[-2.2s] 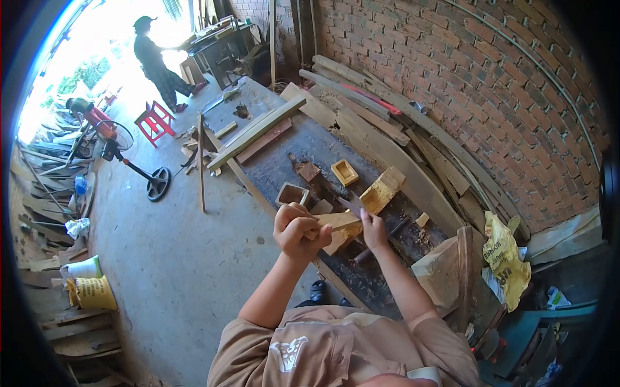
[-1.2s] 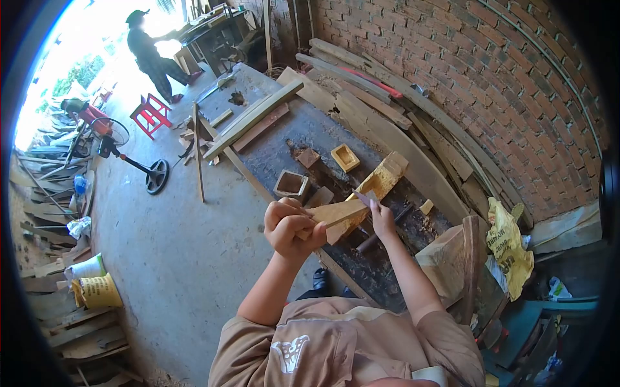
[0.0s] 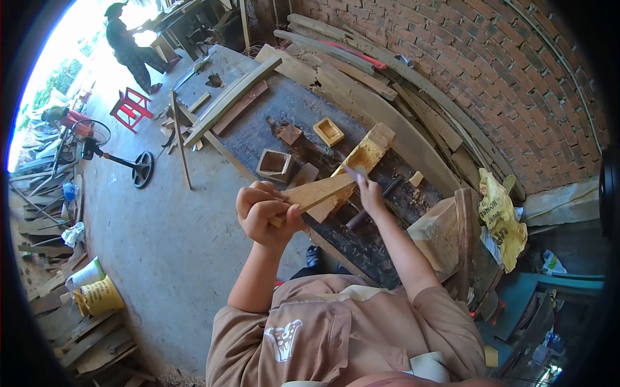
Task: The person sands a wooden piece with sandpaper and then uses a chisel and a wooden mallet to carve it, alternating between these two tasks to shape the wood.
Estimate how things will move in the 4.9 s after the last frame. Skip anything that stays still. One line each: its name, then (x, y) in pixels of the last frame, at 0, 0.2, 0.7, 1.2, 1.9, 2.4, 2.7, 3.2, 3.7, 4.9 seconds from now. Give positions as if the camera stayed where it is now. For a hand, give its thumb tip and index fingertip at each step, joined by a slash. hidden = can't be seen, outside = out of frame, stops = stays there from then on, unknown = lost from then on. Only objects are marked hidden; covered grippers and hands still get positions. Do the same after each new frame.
light yellow tapered wooden piece: (312, 193) (306, 196) (310, 197) (320, 200) (324, 205) (317, 207) (312, 204) (281, 183) (286, 187) (323, 215)
folded purple sandpaper: (355, 174) (327, 175) (330, 178) (333, 177) (356, 173) (355, 173) (352, 175) (366, 185) (351, 170) (340, 171)
left hand: (304, 206)/(283, 205) (307, 204)/(285, 203) (299, 201)/(280, 208) (298, 204)/(282, 209) (302, 206)/(286, 214) (296, 206)/(279, 213) (288, 204)/(272, 209) (233, 172)/(198, 155) (234, 178)/(226, 160) (303, 221)/(300, 203)
right hand: (360, 174)/(358, 182) (349, 193)/(331, 190) (355, 196)/(335, 197) (355, 190)/(344, 203) (358, 174)/(358, 181) (355, 176)/(353, 175) (358, 181)/(355, 181) (368, 190)/(368, 195) (359, 177)/(358, 179) (354, 175)/(351, 181)

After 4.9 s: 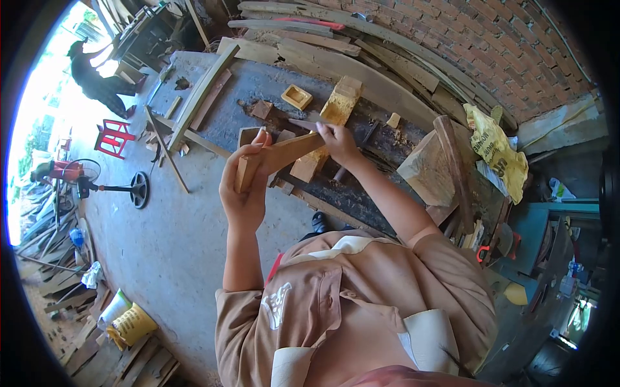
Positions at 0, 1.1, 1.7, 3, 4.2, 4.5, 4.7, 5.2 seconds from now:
light yellow tapered wooden piece: (281, 154) (277, 155) (278, 151) (300, 171) (268, 145) (274, 142) (288, 137) (490, 188)
folded purple sandpaper: (306, 124) (304, 125) (325, 123) (338, 134) (382, 176) (384, 180) (387, 191) (393, 208)
left hand: (264, 165)/(256, 148) (258, 165)/(249, 148) (253, 163)/(247, 146) (279, 205)/(279, 199) (227, 151)/(187, 143) (236, 160)/(224, 140) (240, 142)/(238, 127) (495, 232)/(521, 241)
right hand: (319, 123)/(321, 132) (318, 132)/(314, 141) (330, 122)/(331, 132) (344, 133)/(343, 138) (397, 173)/(388, 178) (394, 184)/(388, 190) (395, 195)/(388, 204) (402, 212)/(390, 212)

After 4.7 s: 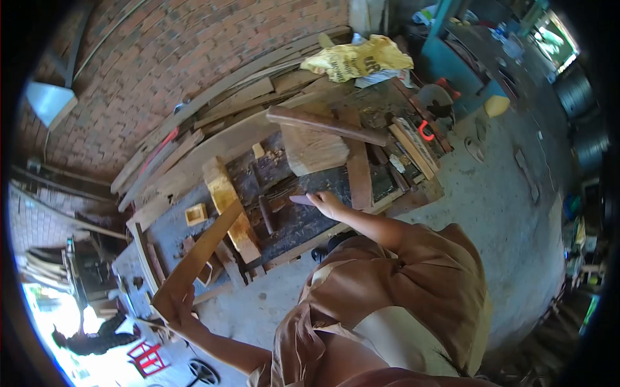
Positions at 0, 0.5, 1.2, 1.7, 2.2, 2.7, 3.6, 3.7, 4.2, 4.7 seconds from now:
light yellow tapered wooden piece: (199, 256) (348, 104) (408, 144) (389, 130) (385, 137) stops
folded purple sandpaper: (301, 199) (320, 202) (345, 188) (336, 186) (316, 202) (248, 207) (236, 225) (233, 227) (240, 228) (253, 221)
long pale curved wooden plank: (144, 261) (144, 261) (144, 261) (144, 261) (144, 261) (144, 261) (144, 261) (144, 261) (151, 273) (152, 275)
left hand: (171, 294)/(164, 286) (358, 136)/(386, 107) (428, 188)/(432, 178) (415, 185)/(415, 175) (316, 218)/(310, 211) (205, 321)/(213, 317) (173, 313)/(169, 316) (173, 313)/(169, 316) (167, 306)/(162, 310) (178, 289)/(171, 296)
right hand: (307, 195)/(315, 204) (327, 197)/(323, 206) (355, 182)/(349, 195) (345, 177)/(342, 190) (318, 185)/(318, 194) (246, 192)/(252, 197) (229, 216)/(240, 218) (227, 217)/(237, 219) (233, 218)/(244, 221) (248, 212)/(258, 212)

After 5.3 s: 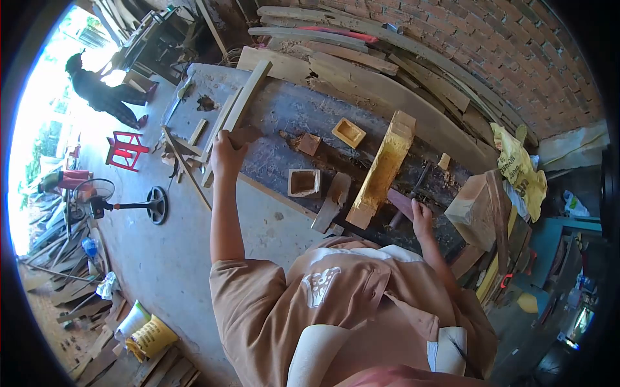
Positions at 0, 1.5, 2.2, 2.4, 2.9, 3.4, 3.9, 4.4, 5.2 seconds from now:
folded purple sandpaper: (401, 203) (384, 150) (381, 152) (389, 157) (395, 162) (391, 154) (383, 157) (390, 161) (387, 172)
reddish-brown wooden piece: (242, 137) (369, 169) (368, 171) (374, 167) (378, 170) (381, 164) (373, 171) (377, 179) (369, 190)
left hand: (245, 145)/(228, 136) (374, 175)/(366, 165) (372, 177)/(368, 166) (371, 172)/(367, 161) (374, 175)/(369, 164) (378, 168)/(374, 159) (376, 178)/(373, 166) (371, 189)/(370, 178) (350, 202)/(357, 193)
right hand: (414, 200)/(409, 204) (394, 166)/(385, 163) (392, 171)/(388, 167) (400, 167)/(395, 169) (403, 167)/(400, 168) (404, 161)/(398, 163) (397, 170)/(390, 170) (401, 170)/(396, 169) (397, 182)/(395, 180)

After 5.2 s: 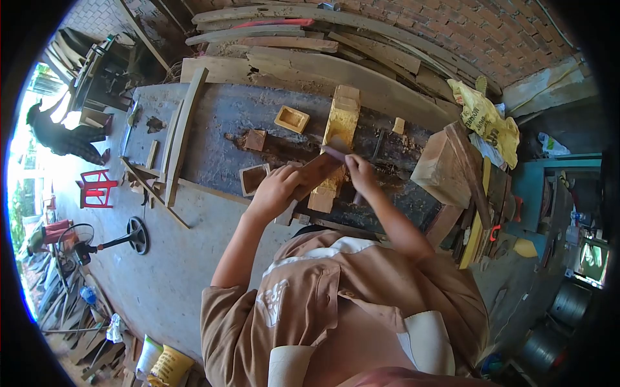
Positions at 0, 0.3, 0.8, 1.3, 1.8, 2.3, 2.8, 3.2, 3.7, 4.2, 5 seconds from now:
folded purple sandpaper: (335, 150) (348, 145) (342, 144) (312, 131) (294, 135) (315, 134) (334, 149) (333, 148) (325, 138) (316, 135) (321, 138)
reddish-brown wooden piece: (316, 172) (314, 167) (306, 162) (305, 158) (309, 168) (311, 165) (330, 180) (321, 176) (312, 165) (305, 160) (312, 161)
left hand: (296, 189)/(300, 179) (304, 188)/(287, 158) (280, 165)/(284, 163) (304, 169)/(300, 154) (317, 173)/(313, 157) (310, 176)/(307, 162) (323, 200)/(326, 190) (313, 196)/(306, 187) (304, 179)/(296, 166) (303, 167)/(292, 157) (303, 171)/(299, 157)
right hand: (347, 158)/(346, 156) (352, 151)/(352, 151) (348, 153)/(347, 153) (321, 143)/(319, 149) (316, 145)/(311, 154) (327, 142)/(328, 152) (342, 150)/(344, 157) (344, 155)/(343, 158) (338, 142)/(337, 148) (331, 138)/(327, 146) (337, 138)/(338, 151)

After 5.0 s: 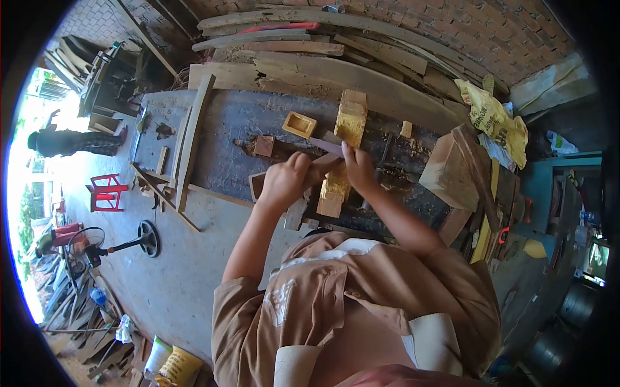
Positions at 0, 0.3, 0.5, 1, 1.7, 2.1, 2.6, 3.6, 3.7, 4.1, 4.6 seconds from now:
folded purple sandpaper: (327, 144) (336, 147) (315, 147) (322, 150) (320, 140) (319, 139) (330, 140) (316, 134) (328, 130) (326, 132) (330, 128)
reddish-brown wooden piece: (319, 168) (322, 173) (302, 172) (307, 171) (306, 161) (309, 162) (315, 164) (304, 156) (310, 154) (304, 154) (313, 153)
left hand: (310, 178)/(306, 164) (308, 188)/(305, 174) (299, 175)/(289, 164) (299, 180)/(289, 170) (309, 164)/(294, 156) (313, 163)/(297, 157) (313, 172)/(296, 163) (307, 163)/(290, 152) (306, 162)/(288, 155) (304, 160)/(286, 157) (309, 160)/(289, 153)
right hand: (344, 144)/(345, 157) (349, 144)/(352, 156) (337, 143)/(341, 163) (339, 145)/(339, 160) (339, 138)/(336, 147) (342, 139)/(339, 149) (348, 142)/(344, 149) (328, 153)/(317, 149) (336, 139)/(330, 142) (334, 139)/(328, 140) (340, 127)/(338, 132)

